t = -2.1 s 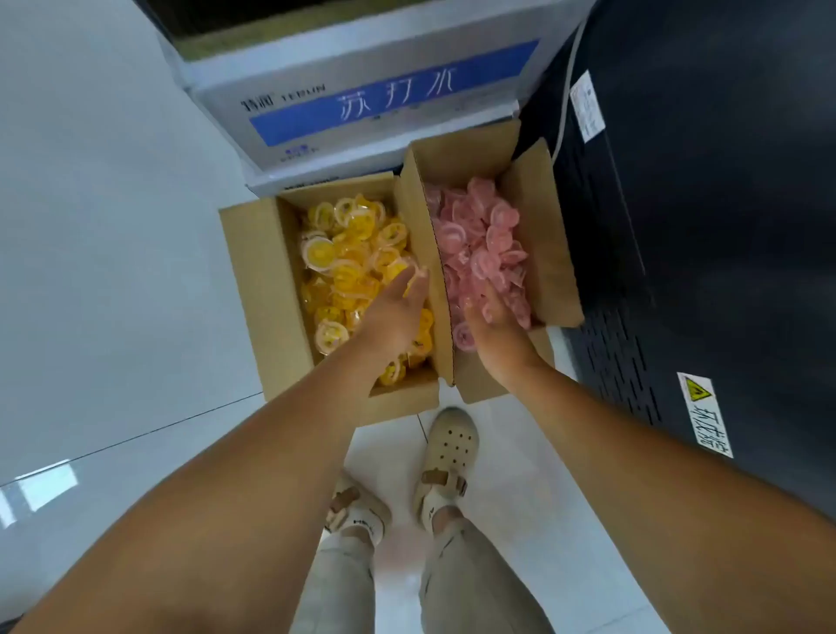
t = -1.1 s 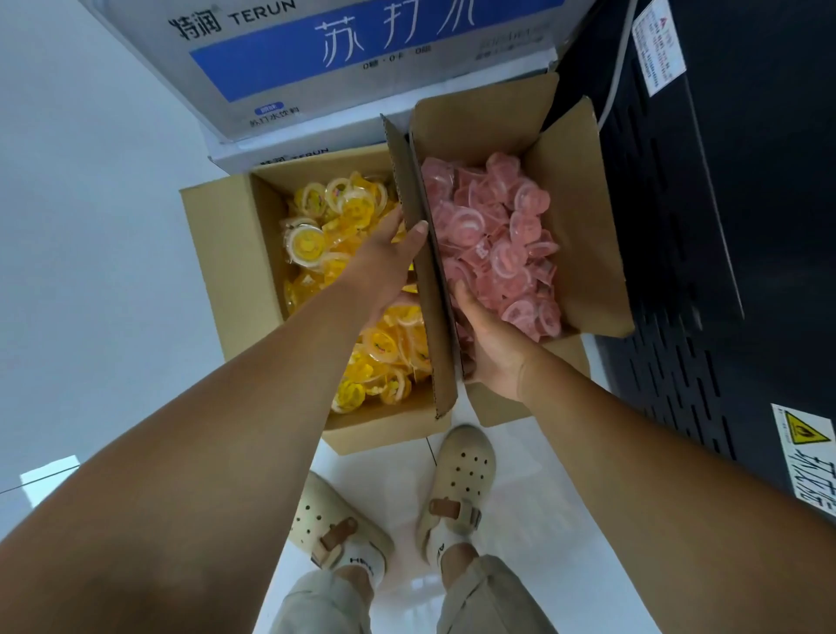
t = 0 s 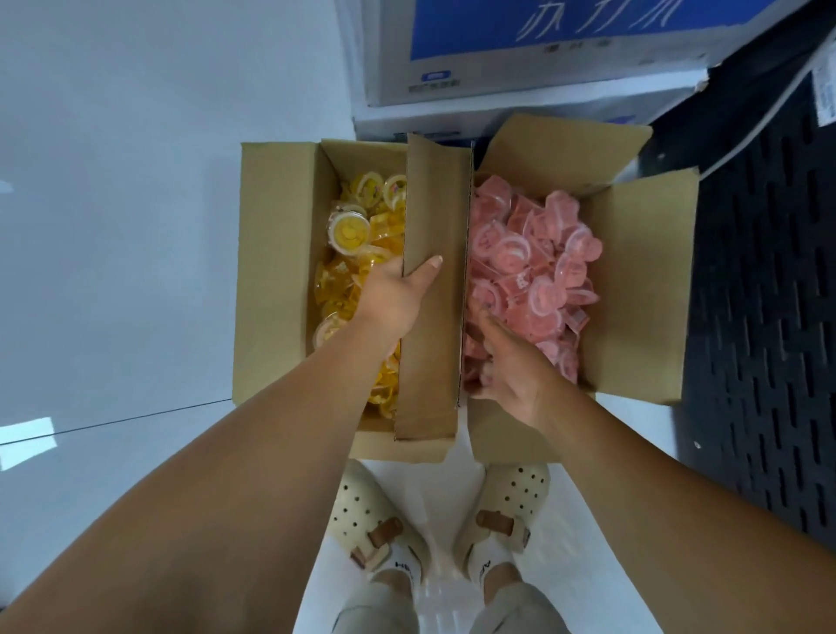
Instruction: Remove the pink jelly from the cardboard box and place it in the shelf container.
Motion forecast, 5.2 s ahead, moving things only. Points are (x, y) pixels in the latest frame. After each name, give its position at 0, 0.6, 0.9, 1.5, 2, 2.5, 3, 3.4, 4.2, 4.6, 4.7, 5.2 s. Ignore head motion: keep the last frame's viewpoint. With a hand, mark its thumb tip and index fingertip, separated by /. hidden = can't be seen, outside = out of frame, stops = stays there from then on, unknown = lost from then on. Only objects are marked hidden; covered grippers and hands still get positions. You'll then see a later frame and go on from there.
cardboard box of yellow jelly cups: (366, 288) (209, 298) (153, 306) outside outside outside outside outside outside outside outside outside
cardboard box of pink jelly cups: (538, 281) (397, 313) (318, 330) (70, 313) outside outside outside outside outside outside outside outside
left hand: (431, 254)/(428, 264) (260, 294)/(264, 323) (207, 307)/(191, 352) outside outside outside outside outside outside outside outside outside
right hand: (473, 304)/(458, 299) (321, 278)/(282, 308) (246, 295)/(164, 342) outside outside outside outside outside outside outside outside outside

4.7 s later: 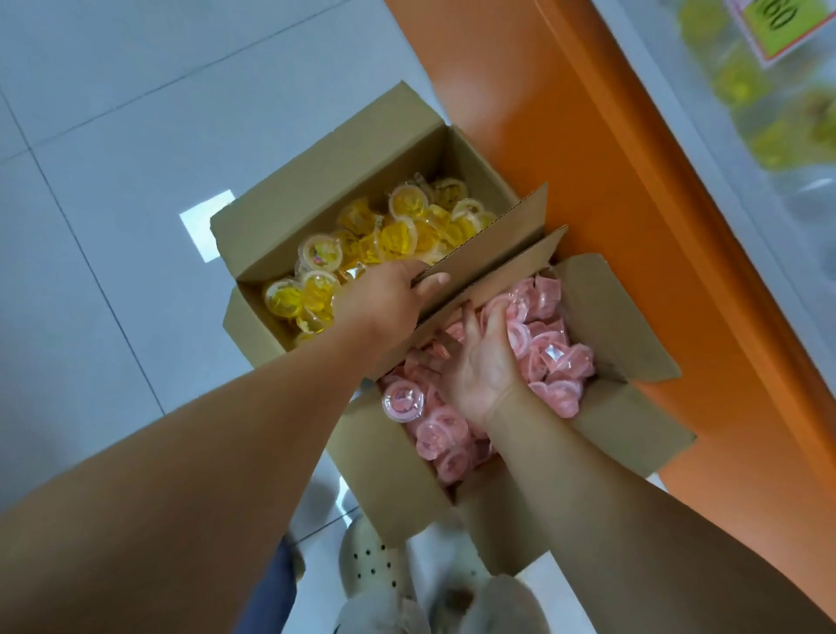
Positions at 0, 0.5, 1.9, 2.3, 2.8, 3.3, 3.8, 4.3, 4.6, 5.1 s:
pink jelly cup: hidden hidden hidden hidden hidden hidden hidden hidden (505, 388) (522, 377)
left hand: (438, 269)/(412, 301) (456, 283)/(443, 310) (475, 169)/(473, 201) (600, 311)/(594, 319) (616, 331)/(605, 322) (566, 352)/(546, 329) (544, 317)/(517, 327) (565, 320)/(528, 339) (543, 322)/(543, 351) (565, 352)/(548, 357)
right hand: (502, 295)/(453, 292) (586, 301)/(509, 310) (751, 434)/(619, 395) (666, 404)/(604, 393) (662, 380)/(615, 377) (636, 438)/(596, 417) (569, 378)/(555, 384) (568, 354)/(529, 352) (549, 363)/(538, 360) (555, 359)/(574, 351)

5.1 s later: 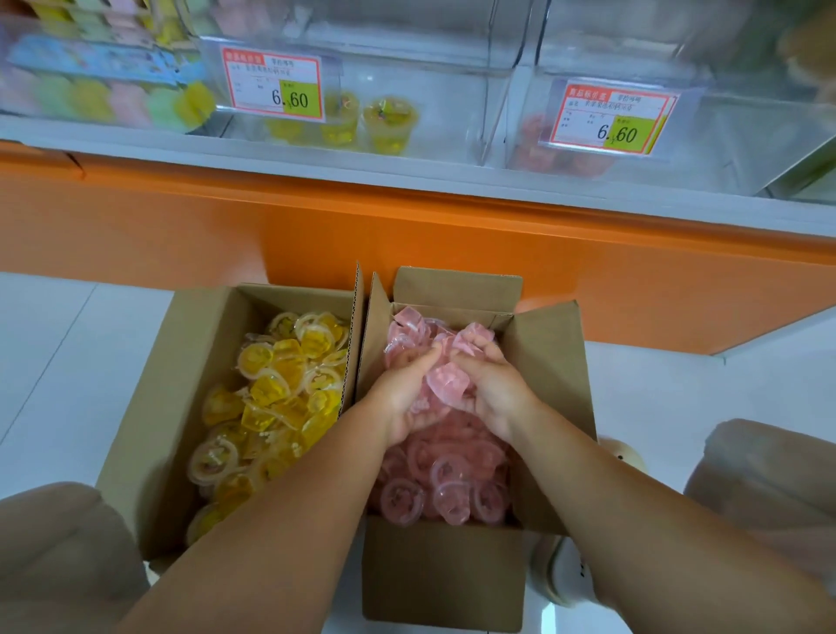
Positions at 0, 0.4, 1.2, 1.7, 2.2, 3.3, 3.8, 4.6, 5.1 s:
pink jelly cup: (473, 340) (493, 313) outside (662, 146) hidden hidden hidden hidden hidden
pink jelly cup: (448, 383) (453, 347) outside outside outside (727, 155) hidden hidden hidden
pink jelly cup: hidden hidden (477, 32) outside outside outside outside (555, 72) (552, 88)
left hand: (446, 338)/(447, 354) (457, 312)/(451, 307) outside outside outside outside outside outside outside
right hand: (449, 349)/(455, 333) (477, 304)/(483, 307) (671, 2)/(682, 10) (663, 164)/(623, 170) outside (742, 130)/(709, 137) outside (547, 78)/(569, 78) outside

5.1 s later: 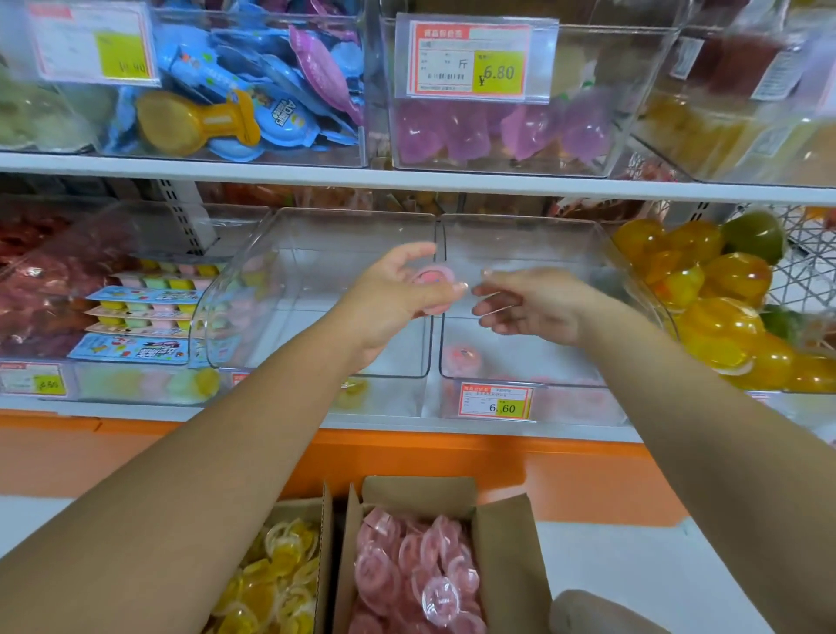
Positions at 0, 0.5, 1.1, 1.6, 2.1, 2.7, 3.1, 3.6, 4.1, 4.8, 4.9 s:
pink jelly cup: (435, 280) (508, 308) (502, 363) hidden hidden hidden hidden hidden hidden hidden hidden
left hand: (461, 289)/(440, 251) (485, 281)/(460, 241) (394, 305)/(403, 289) (391, 467)/(400, 470) (387, 558)/(374, 544) (385, 518)/(380, 522) (379, 526)/(381, 533) (383, 521)/(385, 536) (385, 514)/(398, 534) (399, 490)/(424, 527) (402, 494)/(428, 528)
right hand: (478, 274)/(473, 298) (519, 313)/(521, 308) (511, 361)/(514, 356) (585, 371)/(576, 361) (430, 572)/(434, 560) (420, 515)/(429, 514) (417, 529)/(415, 532) (414, 544)/(410, 532) (410, 536)/(406, 535) (445, 468)/(426, 485) (453, 462)/(433, 480)

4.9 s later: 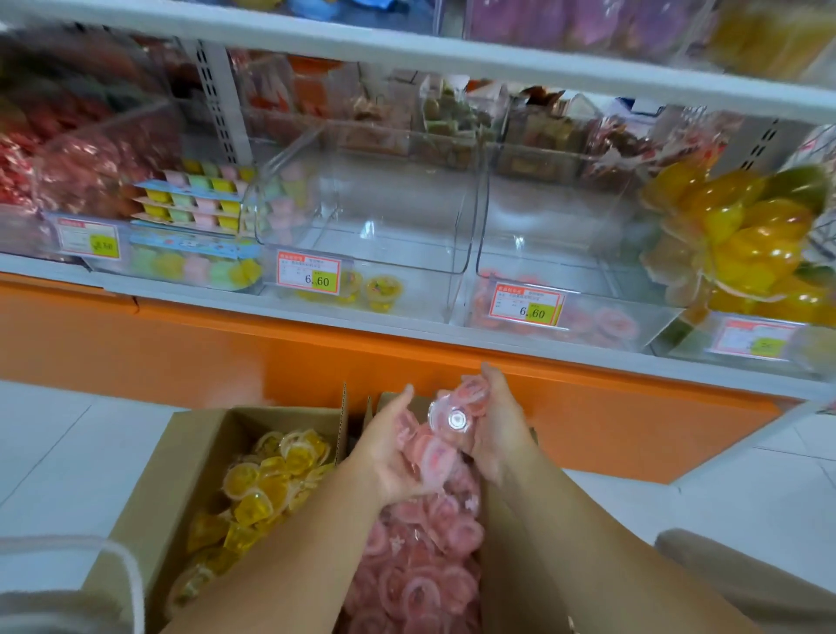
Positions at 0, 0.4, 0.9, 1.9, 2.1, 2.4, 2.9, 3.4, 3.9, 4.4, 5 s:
pink jelly cup: (451, 416) (439, 416) (452, 363) (410, 348) (415, 355) (396, 349) (405, 354) (509, 243) (581, 277) (566, 292) (566, 292)
pink jelly cup: (472, 392) (461, 405) (484, 329) (438, 297) (431, 318) (408, 318) (422, 324) (563, 210) (592, 242) (595, 237) (604, 288)
pink jelly cup: (432, 457) (403, 434) (393, 372) (365, 361) (369, 370) (359, 368) (357, 365) (387, 310) (396, 245) (412, 254) (411, 256)
pink jelly cup: hidden hidden hidden hidden hidden hidden hidden (421, 288) (431, 217) (447, 224) (445, 229)
left hand: (425, 386)/(444, 427) (397, 377)/(419, 403) (418, 327)/(426, 349) (379, 318)/(392, 321) (382, 330)/(391, 336) (371, 329)/(384, 337) (369, 326)/(376, 336) (405, 248)/(414, 265) (408, 192)/(417, 208) (431, 203)/(437, 215) (430, 210)/(435, 220)
right hand: (476, 364)/(455, 380) (461, 372)/(443, 385) (472, 308)/(461, 319) (436, 287)/(417, 287) (416, 306)/(422, 299) (389, 341)/(396, 314) (391, 347)/(410, 311) (517, 230)/(537, 211) (565, 285)/(577, 254) (576, 260)/(586, 244) (610, 270)/(587, 280)

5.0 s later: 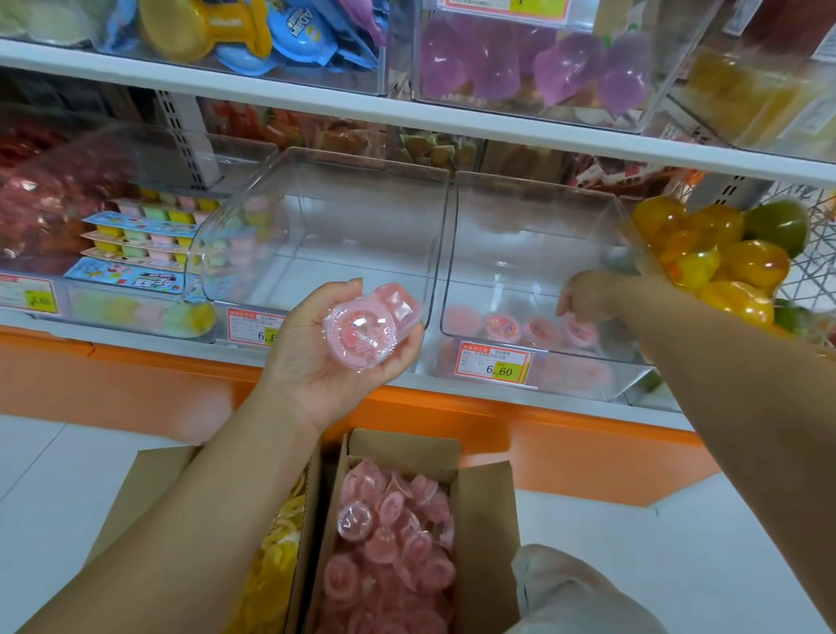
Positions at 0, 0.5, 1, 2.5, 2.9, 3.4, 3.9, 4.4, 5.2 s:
pink jelly cup: (361, 332) (366, 337) (364, 334) (471, 296) (467, 294) (458, 290) stops
pink jelly cup: hidden hidden hidden (381, 312) (406, 311) (510, 254) (498, 299) stops
pink jelly cup: hidden hidden hidden hidden (388, 338) (393, 332) (400, 334) (397, 341) (542, 301)
pink jelly cup: (396, 306) (403, 311) (399, 307) (337, 294) (356, 295) (362, 304) (373, 305) (395, 308) (388, 320)
left hand: (380, 284)/(384, 298) (383, 289)/(392, 306) (384, 283)/(395, 295) (388, 301)/(374, 266) (405, 292)/(401, 275) (400, 285)/(395, 290) (366, 277)/(399, 282) (417, 306)/(407, 268) (402, 327)/(395, 262)
right hand: (587, 310)/(565, 316) (543, 327)/(533, 317) (505, 275)/(505, 277) (472, 282)/(488, 298) (443, 342)/(410, 290) (506, 257)/(515, 250) (489, 298)/(507, 312) (484, 244)/(488, 264) (543, 282)/(563, 305)

